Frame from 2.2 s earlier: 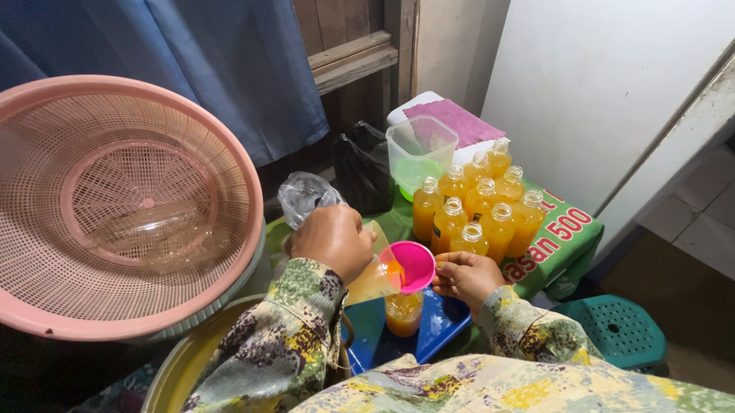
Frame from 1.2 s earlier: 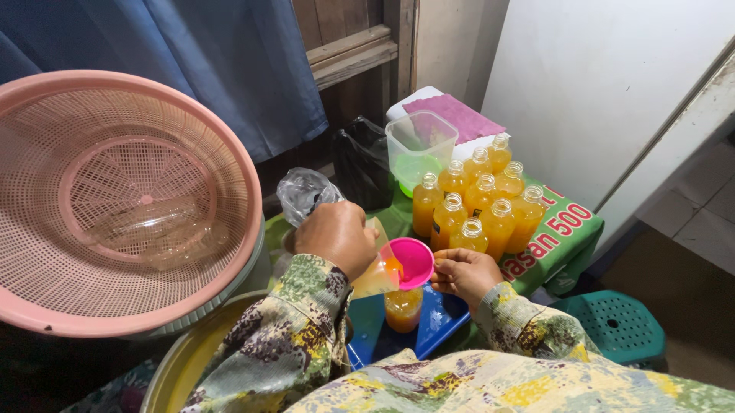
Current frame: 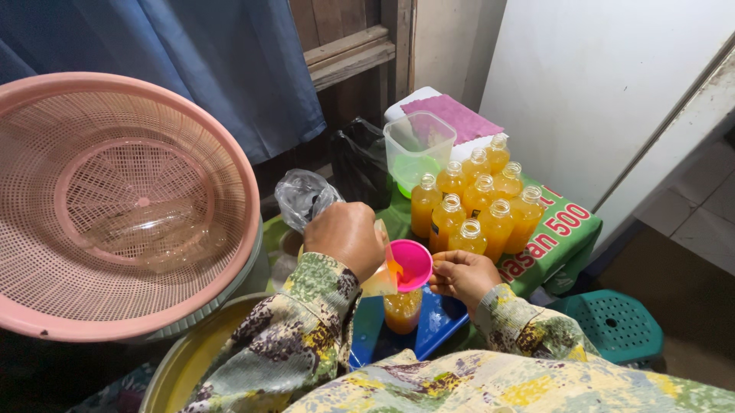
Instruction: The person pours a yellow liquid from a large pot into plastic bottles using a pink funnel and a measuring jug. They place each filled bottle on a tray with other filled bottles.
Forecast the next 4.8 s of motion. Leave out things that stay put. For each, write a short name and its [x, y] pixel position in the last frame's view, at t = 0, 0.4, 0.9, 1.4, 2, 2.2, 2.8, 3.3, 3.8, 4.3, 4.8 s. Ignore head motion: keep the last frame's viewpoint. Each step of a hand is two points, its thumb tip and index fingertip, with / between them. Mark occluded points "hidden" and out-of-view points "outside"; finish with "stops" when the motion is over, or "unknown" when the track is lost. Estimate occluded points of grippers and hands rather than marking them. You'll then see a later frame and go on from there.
translucent measuring jug: [356, 259] [356, 257] [354, 257] [355, 255] [354, 252] [355, 254] [352, 251] [351, 245] [358, 255] [261, 311] outside
left hand: [381, 226]/[367, 233] [383, 225]/[369, 234] [385, 233]/[375, 238] [391, 244]/[381, 240] [392, 244]/[389, 240] [388, 242]/[382, 239] [387, 236]/[379, 236] [393, 238]/[393, 240] [364, 232]/[351, 240] [240, 304]/[231, 316] [235, 402]/[232, 411]
right hand: [440, 263]/[433, 259] [439, 263]/[433, 259] [439, 263]/[432, 260] [439, 264]/[432, 261] [438, 263]/[433, 261] [438, 262]/[434, 261] [439, 262]/[434, 260] [441, 262]/[435, 260] [440, 254]/[442, 236] [325, 321]/[319, 255] [310, 355]/[296, 298]

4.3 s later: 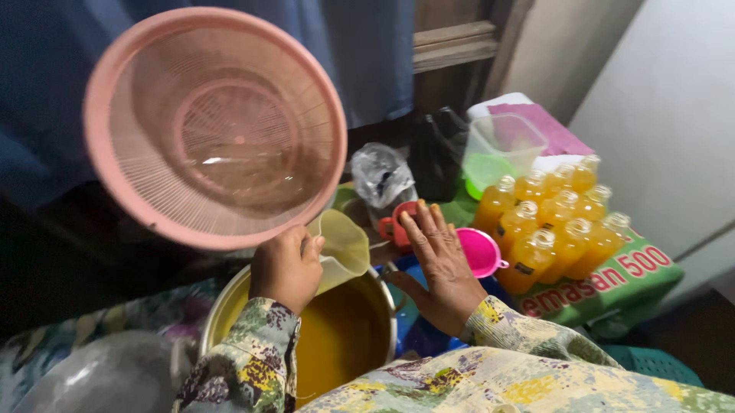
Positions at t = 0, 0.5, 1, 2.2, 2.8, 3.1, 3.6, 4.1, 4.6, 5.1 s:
translucent measuring jug: [335, 250] [267, 328] [286, 332] [414, 231] [427, 226] [428, 228] stops
left hand: [320, 239]/[309, 247] [289, 324]/[284, 330] [313, 340]/[316, 343] [403, 199]/[394, 213] [428, 198]/[415, 206] [435, 202]/[420, 208] [446, 203]/[434, 204] [453, 204]/[441, 205] stops
right hand: [394, 273]/[405, 212] [370, 300]/[371, 247] [386, 303]/[386, 260] [497, 257]/[510, 248] [505, 250]/[499, 259] [503, 250]/[497, 258] stops

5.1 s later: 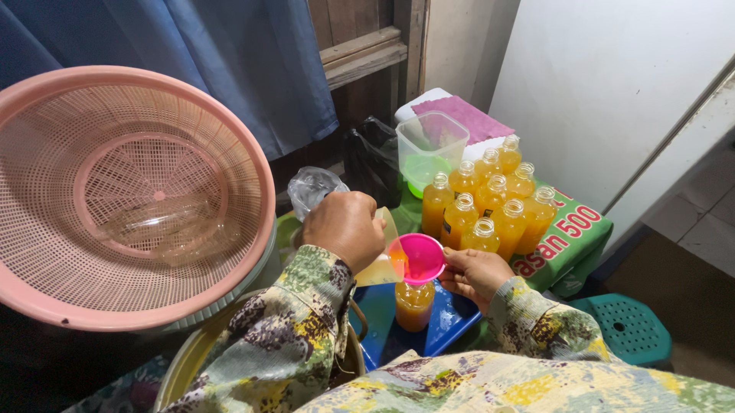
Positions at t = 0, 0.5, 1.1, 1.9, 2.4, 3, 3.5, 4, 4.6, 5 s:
translucent measuring jug: [366, 249] [366, 248] [365, 247] [362, 246] [361, 246] [363, 247] [365, 253] [346, 270] [348, 264] [360, 271]
pink funnel: [417, 258] [417, 259] [417, 259] [417, 259] [417, 258] [419, 259] [421, 257] [424, 246] [401, 219] [376, 227]
left hand: [383, 220]/[372, 222] [385, 220]/[374, 221] [387, 218]/[377, 221] [386, 219]/[378, 220] [390, 217]/[381, 222] [394, 217]/[382, 222] [360, 224]/[347, 232] [331, 239]/[326, 253] [336, 236]/[330, 251] [342, 231]/[342, 250]
right hand: [446, 250]/[439, 260] [446, 249]/[441, 261] [447, 250]/[440, 261] [445, 251]/[439, 262] [445, 251]/[440, 261] [446, 251]/[442, 262] [453, 252]/[448, 261] [460, 241]/[455, 250] [447, 211]/[444, 217] [429, 221]/[420, 235]

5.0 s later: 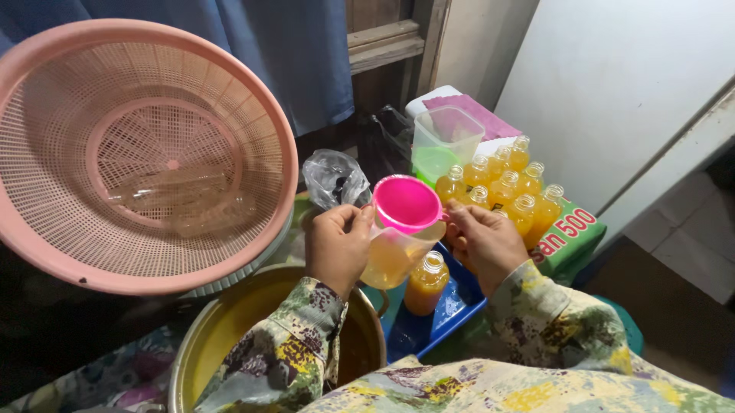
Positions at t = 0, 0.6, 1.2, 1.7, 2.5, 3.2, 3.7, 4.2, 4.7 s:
translucent measuring jug: [396, 244] [404, 221] [397, 225] [400, 275] [392, 280] stops
pink funnel: [407, 205] [404, 217] [396, 226] [397, 272] [389, 287] stops
clear plastic bottle: [426, 283] [426, 283] [431, 290] [456, 281] [461, 265] [470, 257] [513, 199] [569, 184] [645, 141]
left hand: [371, 208]/[369, 228] [382, 223]/[389, 225] [410, 254]/[401, 245] [410, 299]/[403, 297] [459, 285]/[433, 248] [466, 261]/[457, 239] [519, 185]/[516, 161] [582, 164]/[582, 143] [646, 127]/[640, 109]
right hand: [455, 204]/[444, 218] [445, 252]/[453, 223] [430, 290]/[425, 263] [449, 275]/[447, 254] [469, 297]/[452, 248] [475, 285]/[456, 246] [518, 216]/[506, 173] [571, 203]/[565, 161] [643, 155]/[633, 120]

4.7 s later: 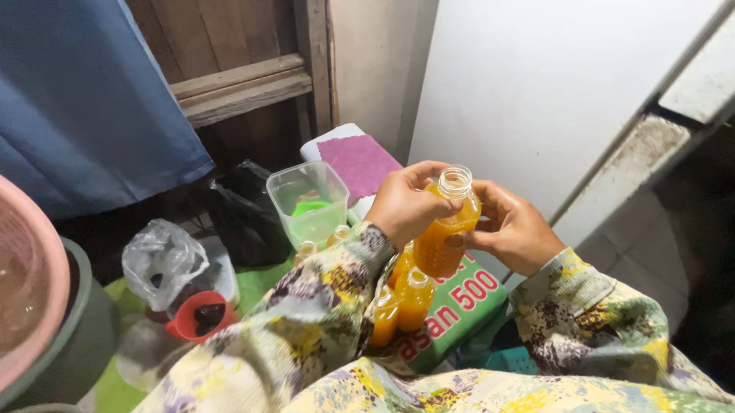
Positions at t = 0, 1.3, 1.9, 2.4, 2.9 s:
left hand: [458, 202]/[458, 177] [448, 205]/[439, 186] [426, 227]/[427, 219] [424, 229]/[422, 222] [421, 228]/[420, 219]
right hand: [457, 236]/[451, 190] [453, 197]/[452, 180] [436, 206]/[443, 201] [449, 221]/[435, 205] [444, 218]/[437, 200]

